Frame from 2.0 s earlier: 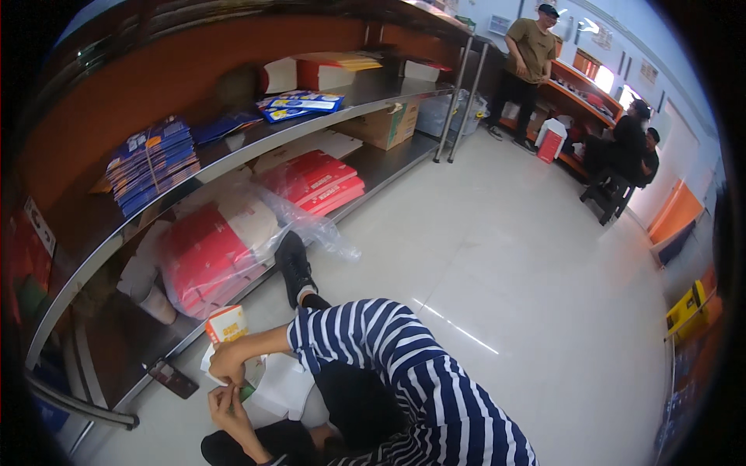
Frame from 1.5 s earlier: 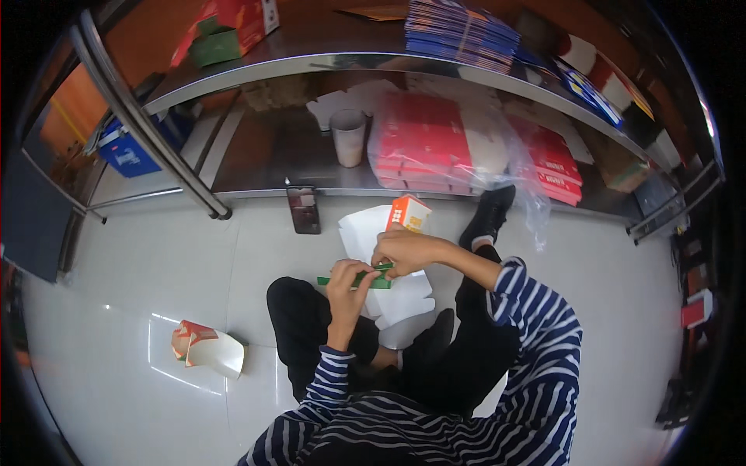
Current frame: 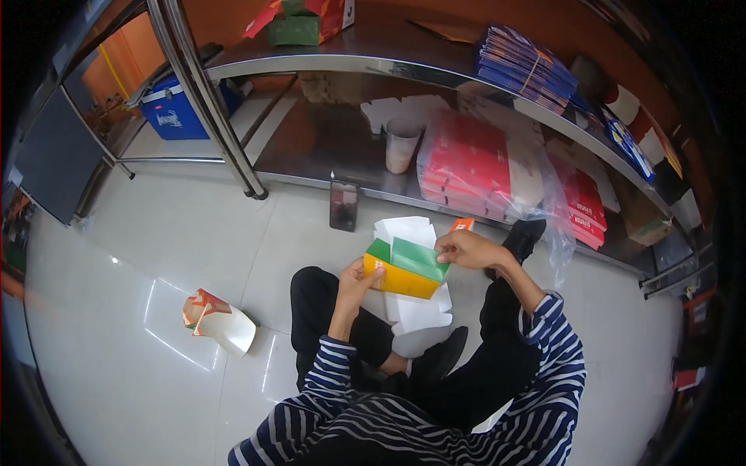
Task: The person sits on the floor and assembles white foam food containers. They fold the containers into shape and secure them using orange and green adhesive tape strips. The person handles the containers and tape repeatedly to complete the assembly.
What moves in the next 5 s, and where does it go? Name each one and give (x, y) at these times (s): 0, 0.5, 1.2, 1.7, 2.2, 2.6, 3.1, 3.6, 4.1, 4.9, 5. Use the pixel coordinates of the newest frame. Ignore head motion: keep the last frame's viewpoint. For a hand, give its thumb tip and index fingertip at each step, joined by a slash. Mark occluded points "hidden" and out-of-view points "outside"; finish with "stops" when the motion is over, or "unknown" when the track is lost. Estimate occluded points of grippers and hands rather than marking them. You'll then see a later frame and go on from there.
white paper food box with orange, green and yellow print: (408, 263) (405, 263) (410, 236) (404, 234) (394, 237) (401, 253) (381, 244) (404, 275) (424, 279) (411, 238) (411, 239)
left hand: (385, 269)/(380, 258) (378, 263)/(376, 251) (398, 268)/(400, 252) (402, 284)/(404, 258) (397, 290)/(403, 266) (379, 291)/(384, 271) (357, 268)/(346, 240) (384, 270)/(381, 250) (402, 273)/(398, 264) (404, 277)/(403, 269) (404, 278)/(404, 270)
right hand: (440, 263)/(441, 259) (434, 256)/(429, 250) (418, 267)/(412, 261) (420, 271)/(416, 267) (412, 277)/(405, 270) (388, 280)/(383, 269) (388, 226)/(381, 221) (387, 252)/(380, 245) (415, 242)/(417, 242) (415, 272)/(411, 262) (417, 273)/(412, 262)

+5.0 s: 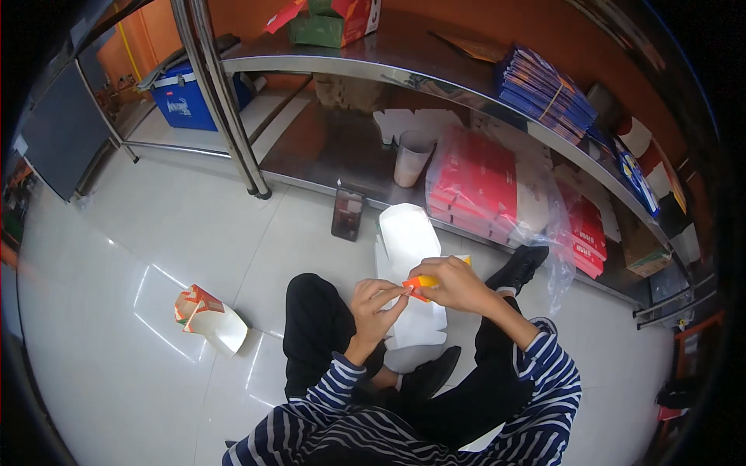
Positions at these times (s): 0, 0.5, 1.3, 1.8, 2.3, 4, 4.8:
white paper food box with orange, green and yellow print: (415, 256) (414, 261) (420, 282) (393, 287) (383, 283) (418, 282) (451, 316)
left hand: (404, 294)/(406, 287) (406, 297)/(401, 287) (393, 296)/(390, 281) (398, 297)/(398, 289) (391, 300)/(401, 295) (422, 307)/(415, 282) (408, 291)/(421, 277)
right hand: (418, 291)/(414, 280) (414, 303)/(412, 287) (449, 275)/(444, 265) (416, 300)/(416, 291) (411, 305)/(415, 301) (425, 302)/(418, 300) (449, 267)/(451, 266)

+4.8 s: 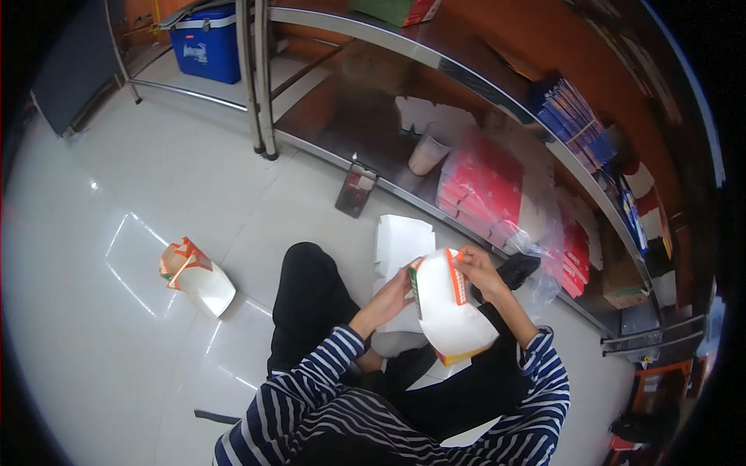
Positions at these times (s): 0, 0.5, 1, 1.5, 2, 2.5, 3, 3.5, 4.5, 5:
white paper food box with orange, green and yellow print: (448, 308) (425, 317) (412, 292) (317, 306) (275, 280) (249, 295) (268, 259) hidden hidden hidden
nested stack of folded orange and white food boxes: (196, 275) (196, 275) (196, 275) (196, 275) (215, 282) (228, 260) (247, 216) hidden hidden hidden
left hand: (411, 276)/(422, 265) (408, 275)/(408, 268) (402, 276)/(399, 269) (200, 282)/(161, 238) (202, 253)/(192, 251) (227, 228)/(224, 223) (254, 214)/(248, 195) (205, 213)/(204, 209) (201, 239)/(198, 232) (212, 248)/(207, 242)
right hand: (452, 260)/(454, 259) (438, 268)/(444, 269) (442, 266)/(437, 258) (336, 263)/(327, 254) (297, 246)/(293, 235) (272, 248)/(273, 240) (279, 240)/(273, 231) (270, 250)/(285, 239) (295, 256)/(304, 246) (297, 261)/(302, 250)

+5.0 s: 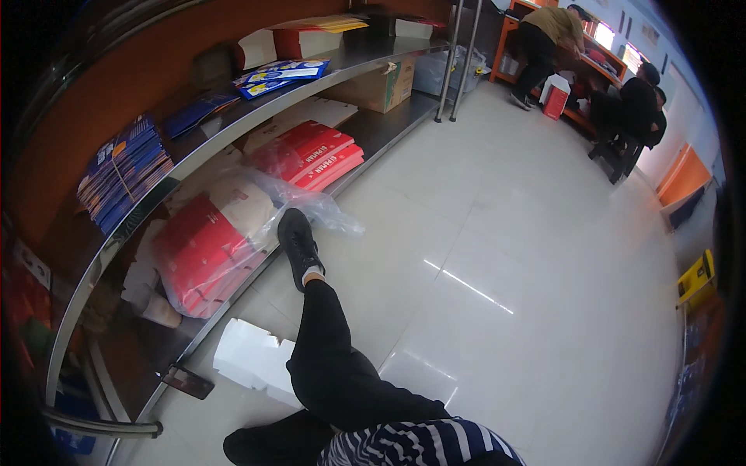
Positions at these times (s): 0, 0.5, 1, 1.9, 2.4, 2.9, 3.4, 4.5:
left hand: outside outside outside outside outside (308, 392)/(284, 393) (307, 385)/(286, 390) (252, 394)/(244, 386)
right hand: (238, 457)/(230, 449) (240, 456)/(232, 450) outside outside (273, 396)/(270, 370) (309, 343)/(311, 339) (303, 350)/(307, 349) (280, 398)/(267, 374)

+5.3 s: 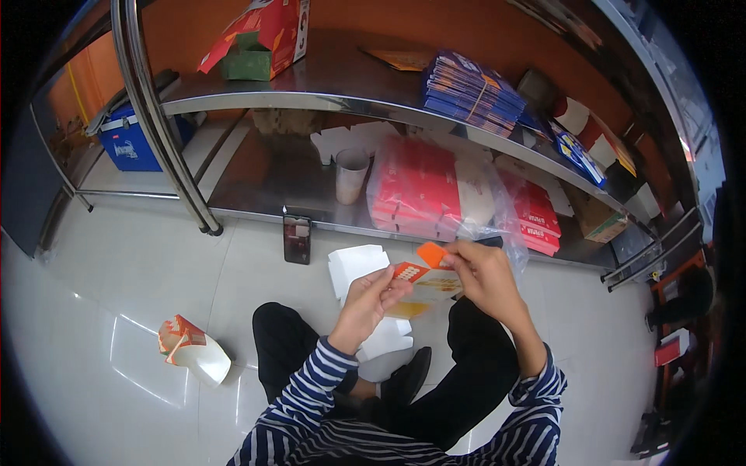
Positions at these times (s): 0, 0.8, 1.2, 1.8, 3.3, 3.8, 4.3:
flat white food box blank with orange and green flaps: (417, 289) (402, 292) (375, 286) (380, 289) (382, 319) (386, 299) (389, 312)
left hand: (391, 268)/(403, 266) (401, 289)/(400, 278) (400, 309)/(403, 296) (401, 316)/(402, 304) (408, 316)/(391, 298) (359, 311)/(354, 303) (381, 314)/(379, 305)
right hand: (449, 261)/(448, 252) (421, 264)/(419, 249) (419, 297)/(411, 283) (420, 310)/(404, 296) (410, 317)/(400, 297) (438, 281)/(424, 276) (406, 301)/(405, 295)

